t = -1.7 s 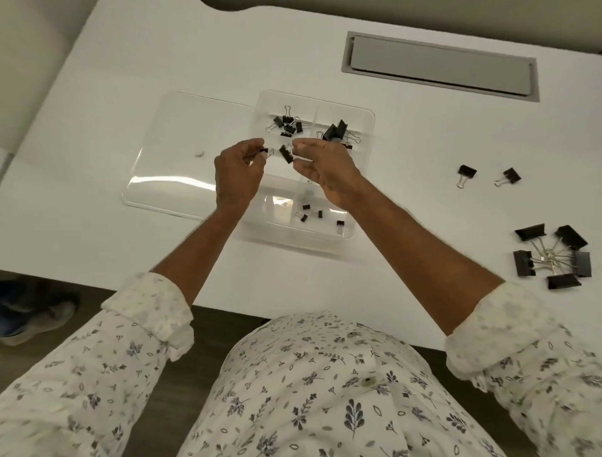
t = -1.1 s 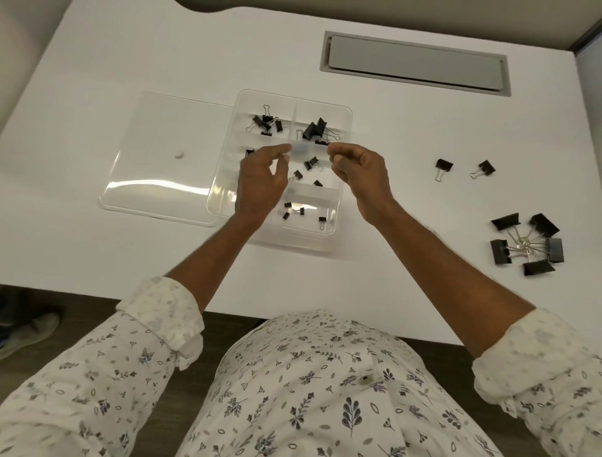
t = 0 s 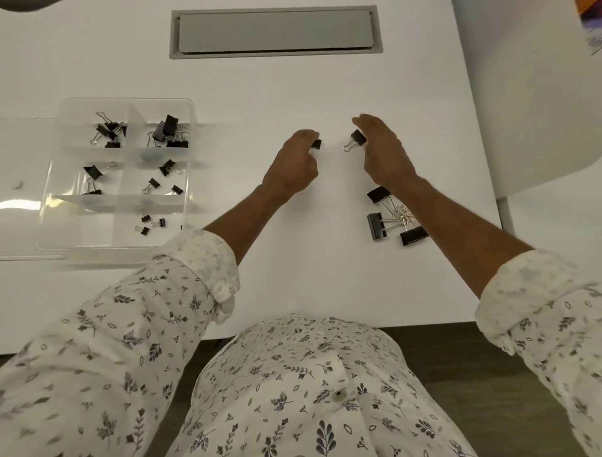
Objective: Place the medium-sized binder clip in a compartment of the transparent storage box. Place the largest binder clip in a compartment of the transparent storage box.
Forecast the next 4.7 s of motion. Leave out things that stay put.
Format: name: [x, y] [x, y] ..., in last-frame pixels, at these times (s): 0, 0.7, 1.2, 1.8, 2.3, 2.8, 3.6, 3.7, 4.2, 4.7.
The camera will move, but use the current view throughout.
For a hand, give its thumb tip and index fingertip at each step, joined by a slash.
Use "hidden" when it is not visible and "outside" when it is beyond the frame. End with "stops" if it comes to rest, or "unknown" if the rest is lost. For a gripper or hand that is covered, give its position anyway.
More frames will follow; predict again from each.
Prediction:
medium black binder clip: [316, 144] [301, 162] [270, 150] [133, 165] [89, 167] stops
medium black binder clip: [357, 139] [363, 152] [305, 146] [185, 158] [103, 178] stops
large black binder clip: [376, 226] [376, 226] [376, 226] [376, 226] [376, 226] [376, 226] [376, 226] [376, 226] [377, 229] [342, 235]
large black binder clip: [414, 236] [414, 236] [414, 236] [414, 236] [414, 236] [414, 236] [414, 236] [414, 236] [410, 240] [392, 238]
left hand: [304, 162]/[313, 142] [297, 170]/[304, 165] [271, 156]/[269, 152] [120, 178]/[105, 162] [43, 166]/[49, 153] [104, 173]/[110, 160] [317, 231]/[318, 210] [339, 237]/[341, 215] [375, 249]/[376, 227] [344, 248]/[345, 231]
right hand: [376, 152]/[358, 125] [362, 160]/[362, 152] [309, 142]/[299, 144] [165, 157]/[161, 159] [99, 172]/[94, 151] [149, 176]/[142, 162] [386, 234]/[386, 221] [402, 240]/[404, 229] [404, 253]/[412, 242] [394, 244]/[392, 240]

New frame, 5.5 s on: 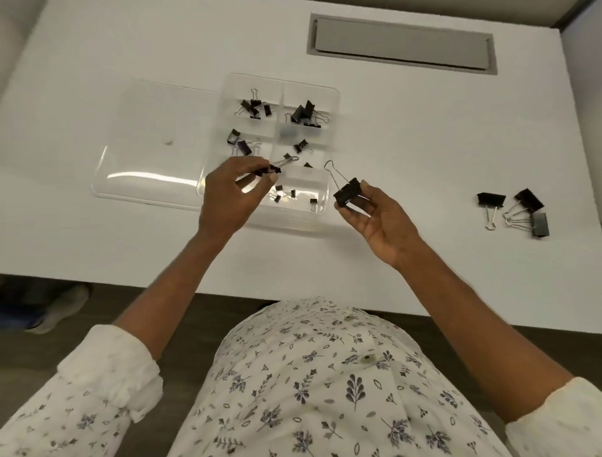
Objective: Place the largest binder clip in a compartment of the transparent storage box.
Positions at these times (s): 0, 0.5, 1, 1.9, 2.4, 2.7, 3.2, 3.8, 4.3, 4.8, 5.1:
large black binder clip: [267, 170] [222, 187] stops
large black binder clip: [347, 192] [256, 169] [250, 189] stops
large black binder clip: [491, 200] [491, 200] [491, 200] [491, 200] [493, 199] [489, 199] [449, 198] [436, 199] [435, 201] [444, 198] [457, 191]
large black binder clip: [539, 224] [539, 224] [539, 224] [539, 224] [536, 224] [539, 232] [541, 204] [526, 198] [519, 195] [538, 189] [528, 197]
large black binder clip: [529, 200] [529, 200] [529, 200] [529, 200] [529, 200] [529, 200] [529, 200] [521, 200] [513, 197] [523, 189] [520, 192]
left hand: [272, 177]/[265, 166] [211, 182]/[208, 165] [215, 179]/[220, 167] [413, 206]/[417, 188] [481, 212]/[495, 199] [485, 215]/[490, 204] [448, 210]/[455, 199] [443, 213]/[442, 203] [444, 213]/[441, 199] [463, 203]/[450, 190] [470, 189]/[461, 189]
right hand: [361, 188]/[350, 188] [251, 171]/[255, 171] [257, 176]/[257, 173] [462, 210]/[461, 199] [536, 233]/[540, 216] [534, 245]/[541, 236] [532, 214]/[542, 194] [516, 207]/[529, 185] [513, 205]/[519, 192] [523, 190]/[527, 187] [516, 192]/[520, 189]

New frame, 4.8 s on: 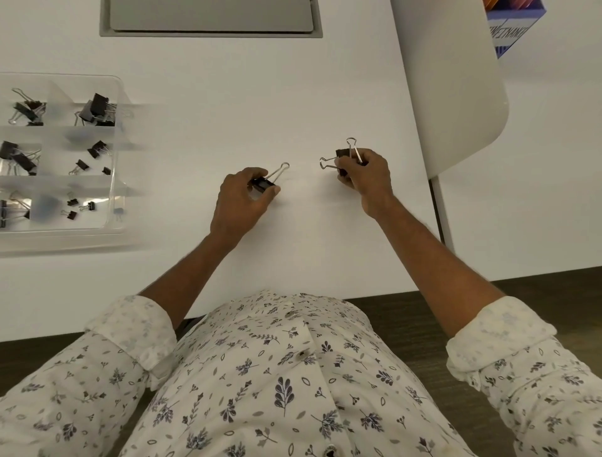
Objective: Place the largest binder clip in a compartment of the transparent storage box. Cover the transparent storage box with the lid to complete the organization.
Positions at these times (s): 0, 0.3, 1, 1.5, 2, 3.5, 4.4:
large black binder clip: [262, 184] [268, 176] [185, 183] outside outside hidden hidden
large black binder clip: [357, 159] [343, 169] [252, 182] [95, 187] outside hidden hidden
large black binder clip: [343, 161] [333, 166] [238, 175] [80, 179] [11, 198] hidden hidden
left hand: [276, 188]/[266, 175] [272, 173]/[272, 173] [175, 172]/[185, 171] outside outside outside outside
right hand: [340, 163]/[346, 159] [326, 167]/[333, 163] [243, 163]/[233, 169] [73, 174]/[75, 176] outside outside outside

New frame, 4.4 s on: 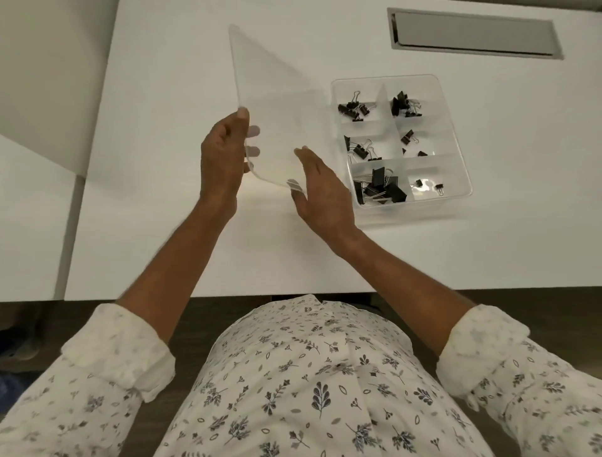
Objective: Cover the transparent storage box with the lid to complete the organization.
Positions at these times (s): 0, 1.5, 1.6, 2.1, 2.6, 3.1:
transparent plastic lid: [280, 118] [390, 139] [391, 140] [392, 140] [385, 146] [383, 156]
left hand: [241, 111]/[248, 117] [392, 168]/[372, 141] [395, 168]/[379, 142] [395, 171]/[380, 141] [395, 99]/[378, 75] [394, 96]/[372, 63]
right hand: [293, 182]/[301, 151] [439, 184]/[456, 156] [440, 184]/[457, 157] [434, 181]/[451, 158] [423, 110]/[443, 78] [416, 106]/[441, 76]

